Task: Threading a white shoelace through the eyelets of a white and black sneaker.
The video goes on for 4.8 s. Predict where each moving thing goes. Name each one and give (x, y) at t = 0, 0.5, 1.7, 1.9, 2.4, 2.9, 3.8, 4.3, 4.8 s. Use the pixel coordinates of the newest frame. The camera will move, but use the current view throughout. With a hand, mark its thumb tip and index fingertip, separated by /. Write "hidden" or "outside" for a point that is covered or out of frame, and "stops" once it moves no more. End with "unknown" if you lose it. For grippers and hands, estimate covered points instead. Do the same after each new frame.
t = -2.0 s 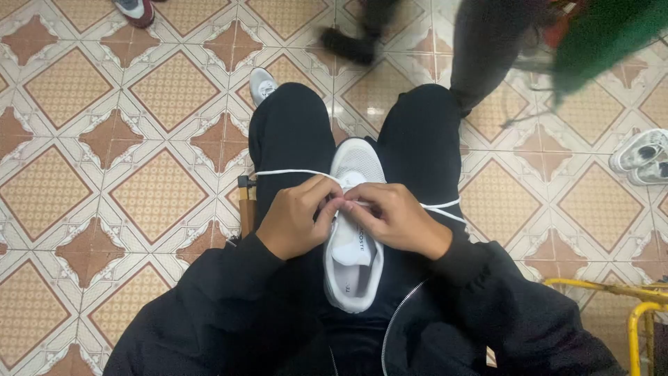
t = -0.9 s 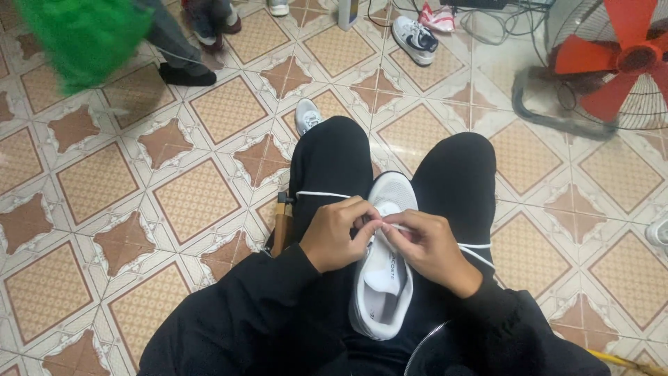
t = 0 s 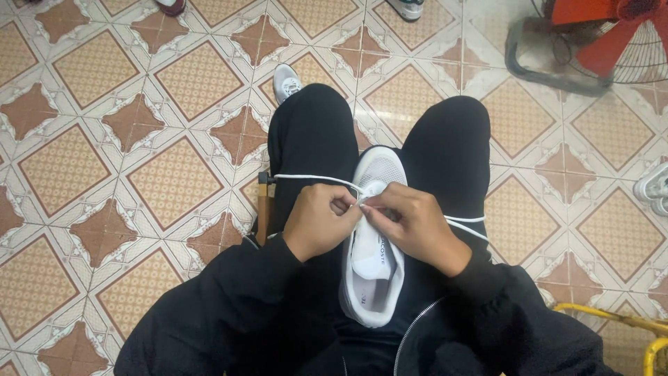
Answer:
left hand: (357, 207)/(357, 210) (354, 212)/(356, 210) (356, 212)/(354, 209) (358, 211)/(356, 206) (357, 212)/(358, 206) (360, 211)/(361, 206) (360, 205)/(363, 201) stops

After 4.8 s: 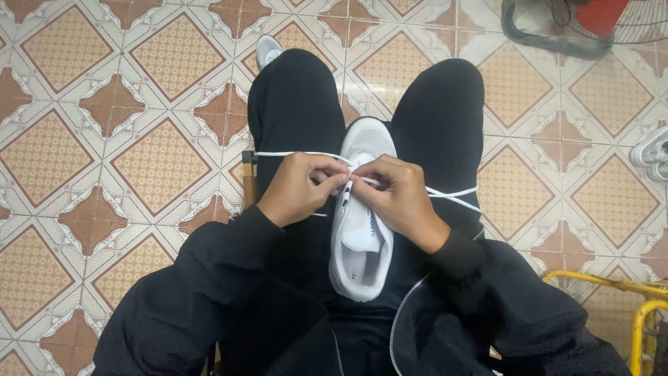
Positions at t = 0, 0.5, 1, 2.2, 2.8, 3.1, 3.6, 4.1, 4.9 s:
left hand: (346, 178)/(352, 173) (345, 176)/(352, 171) (345, 180)/(350, 173) (347, 183)/(344, 181) (337, 173)/(337, 172) (339, 174)/(340, 172) (335, 177)/(337, 178) (331, 176)/(333, 176) (329, 177)/(330, 178)
right hand: (351, 175)/(352, 175) (350, 174)/(353, 174) (352, 176)/(348, 175) (361, 185)/(350, 169) (371, 174)/(361, 168) (369, 172)/(362, 163) (371, 177)/(367, 177) (361, 192)/(361, 193) (359, 194)/(360, 192)

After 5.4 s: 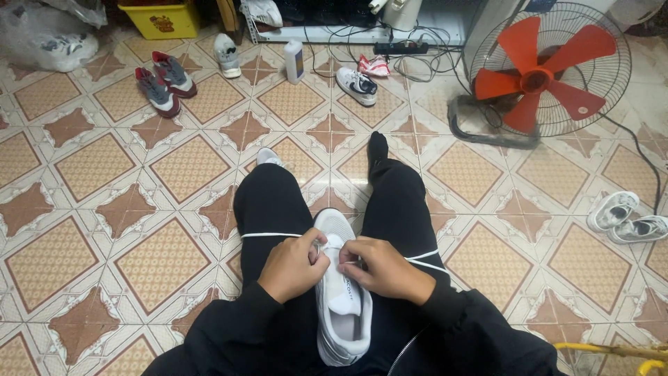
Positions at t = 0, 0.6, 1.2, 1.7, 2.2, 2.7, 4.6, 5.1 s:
left hand: (318, 256)/(324, 243) (314, 252)/(319, 238) (311, 252)/(314, 227) (312, 256)/(317, 213) (313, 256)/(323, 215) (329, 256)/(337, 221) unknown
right hand: (342, 266)/(345, 265) (343, 264)/(342, 262) (380, 218)/(370, 208) (358, 250)/(356, 250) (342, 265)/(351, 258) (359, 264)/(353, 257) stops

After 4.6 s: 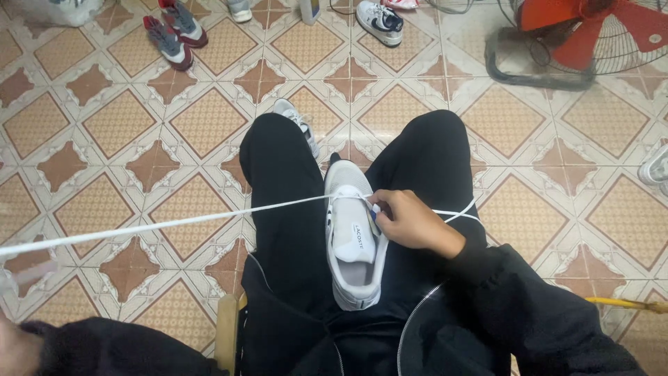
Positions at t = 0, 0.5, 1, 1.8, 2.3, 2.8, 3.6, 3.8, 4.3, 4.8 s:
white and black sneaker: (353, 234) (358, 237) (357, 235) (359, 236) (365, 242) (366, 243) (363, 243) stops
white shoelace: hidden hidden (333, 195) (325, 199) (373, 201) (374, 202) (372, 200) (373, 202) (368, 205) (366, 204)
right hand: (378, 215)/(370, 206) (381, 218)/(375, 205) (382, 215)/(369, 207) (382, 216)/(369, 209) (382, 221)/(378, 210) (378, 227)/(377, 209) (373, 235)/(369, 208) (374, 237)/(368, 208) (375, 236)/(368, 208) (379, 206)/(392, 220)

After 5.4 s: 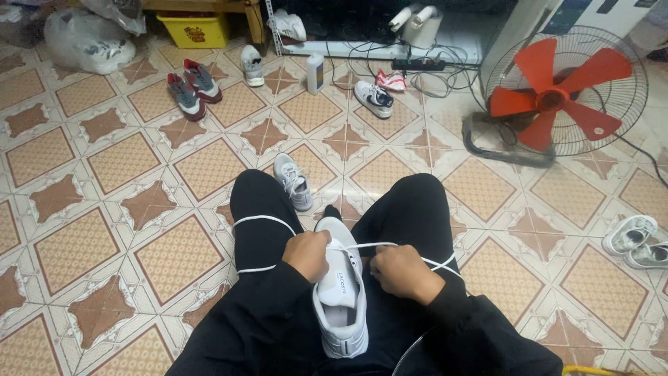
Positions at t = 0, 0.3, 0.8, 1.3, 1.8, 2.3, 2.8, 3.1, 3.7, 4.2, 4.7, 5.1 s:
white and black sneaker: (339, 286) (341, 283) (344, 288) (344, 287) (330, 290) (328, 281) (324, 281) stops
white shoelace: (357, 245) (358, 246) (357, 251) (352, 248) (346, 253) (343, 249) stops
left hand: (316, 258)/(326, 242) (319, 257)/(330, 239) (318, 271)/(334, 258) (334, 264)/(349, 252) (313, 281)/(335, 268) (341, 272)/(350, 255) (349, 271)/(352, 269) (350, 272)/(351, 271) (351, 275)/(351, 274) stops
right hand: (377, 270)/(380, 269) (370, 236)/(362, 235) (383, 250)/(373, 245) (373, 257)/(369, 269) (355, 273)/(350, 264) (354, 272)/(353, 258) (361, 273)/(358, 262) (360, 274)/(356, 266) (354, 278)/(349, 278) (351, 282)/(346, 282) stops

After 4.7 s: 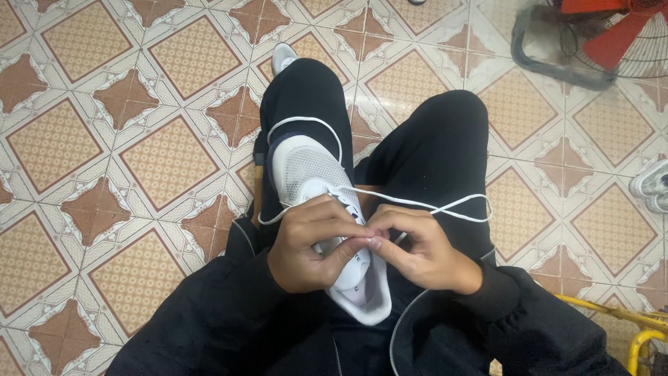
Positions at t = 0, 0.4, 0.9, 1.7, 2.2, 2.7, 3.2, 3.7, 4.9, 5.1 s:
left hand: (372, 237)/(376, 237) (370, 237)/(376, 235) (369, 233)/(376, 225) (363, 226)/(369, 221) (363, 228)/(370, 223) (362, 230)/(367, 226) (362, 224)/(370, 221) (364, 228)/(372, 235) (360, 260)/(364, 264) (360, 261)/(363, 266)
right hand: (369, 239)/(359, 239) (370, 237)/(359, 240) (371, 235)/(358, 239) (371, 230)/(358, 230) (374, 227)/(359, 229) (369, 226)/(362, 223) (372, 222)/(365, 227) (376, 230)/(367, 243) (363, 249)/(362, 260) (365, 246)/(359, 259)

